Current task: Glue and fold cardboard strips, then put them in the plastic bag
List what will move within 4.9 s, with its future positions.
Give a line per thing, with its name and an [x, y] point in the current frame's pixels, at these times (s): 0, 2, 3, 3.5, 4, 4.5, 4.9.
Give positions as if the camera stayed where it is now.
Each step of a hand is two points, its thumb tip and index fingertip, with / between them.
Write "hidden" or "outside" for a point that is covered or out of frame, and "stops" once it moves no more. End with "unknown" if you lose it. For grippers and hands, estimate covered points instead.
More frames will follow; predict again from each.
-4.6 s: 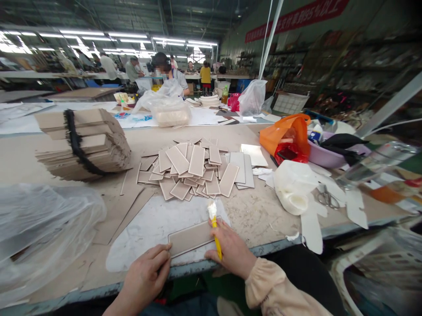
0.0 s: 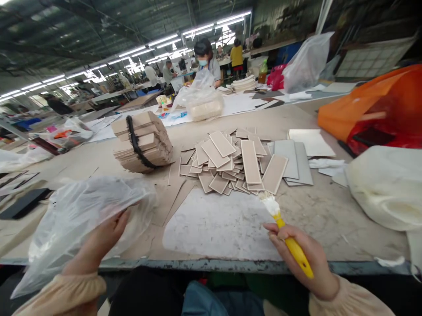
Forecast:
yellow glue brush: [288, 237] outside outside outside [295, 228] [234, 226] [238, 225]
right hand: [275, 240]/[280, 242] outside outside outside [314, 221]/[299, 225] [233, 221]/[233, 226] [238, 221]/[240, 226]

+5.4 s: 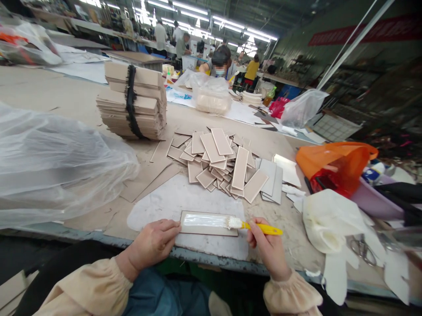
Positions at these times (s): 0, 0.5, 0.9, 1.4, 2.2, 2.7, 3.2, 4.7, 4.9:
yellow glue brush: [255, 226] [226, 228] [210, 226] [250, 229] [261, 227] [230, 225] [211, 219] [272, 224] [266, 220]
tan cardboard strip: hidden hidden hidden hidden hidden hidden hidden [143, 179] [183, 207]
left hand: [174, 233]/[183, 231] [174, 235]/[181, 233] [173, 234]/[181, 234] [173, 234]/[181, 232] [172, 233]/[182, 232] [173, 235]/[180, 236] [173, 235]/[180, 236] [136, 184]/[133, 183] [169, 203]/[165, 206]
right hand: [250, 222]/[249, 228] [226, 222]/[223, 227] [208, 222]/[206, 228] [245, 224]/[244, 231] [257, 222]/[255, 228] [228, 219]/[225, 225] [208, 214]/[208, 221] [269, 227]/[264, 222] [255, 228]/[259, 227]

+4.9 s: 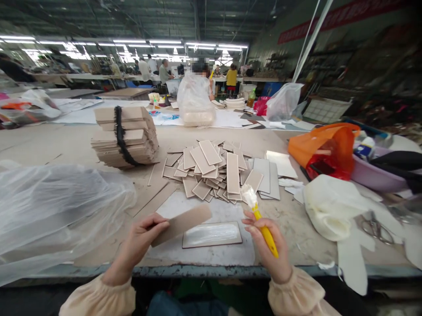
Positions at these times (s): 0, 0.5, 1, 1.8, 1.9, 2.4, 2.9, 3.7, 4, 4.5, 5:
yellow glue brush: [260, 220] [253, 226] [252, 222] [246, 222] stops
tan cardboard strip: [182, 224] [212, 236] [215, 233] [213, 233] stops
left hand: [166, 223]/[164, 226] [184, 224]/[186, 228] [180, 242]/[185, 246] stops
right hand: [252, 230]/[255, 228] [243, 229]/[250, 234] [241, 226]/[249, 227] [237, 226]/[243, 226] [236, 226]/[242, 227] [236, 226]/[241, 227] stops

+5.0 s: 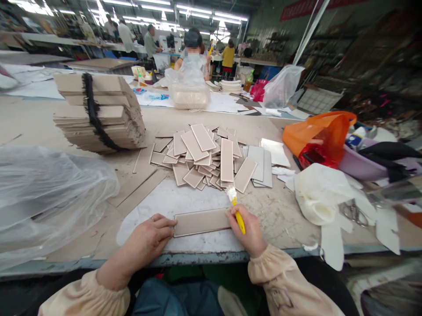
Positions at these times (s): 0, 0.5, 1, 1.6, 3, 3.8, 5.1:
yellow glue brush: [237, 211] [236, 210] [235, 211] [244, 212] [223, 224] [219, 223] [233, 230]
left hand: [170, 232]/[174, 238] [170, 233]/[173, 240] [170, 233]/[173, 239] [175, 234]/[173, 239] [208, 257]/[206, 228] [184, 245]/[186, 224] [186, 232]/[186, 219]
right hand: [231, 214]/[232, 218] [231, 213]/[231, 217] [230, 214]/[229, 216] [236, 216]/[238, 218] [212, 240]/[215, 231] [208, 240]/[212, 230] [226, 241]/[225, 238]

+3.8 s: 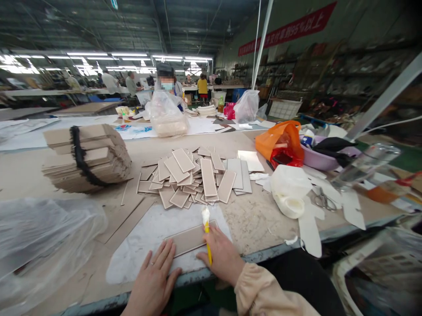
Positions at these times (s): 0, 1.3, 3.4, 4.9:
yellow glue brush: [208, 236] [220, 240] [217, 245] [235, 243]
tan cardboard strip: [189, 240] [193, 236] [229, 183] [229, 183]
left hand: [178, 267]/[177, 245] [177, 253]/[176, 239] [71, 234]/[67, 227] [152, 257]/[157, 251]
right hand: [200, 256]/[201, 245] [215, 253]/[214, 249] [216, 268]/[212, 269] [231, 245]/[226, 240]

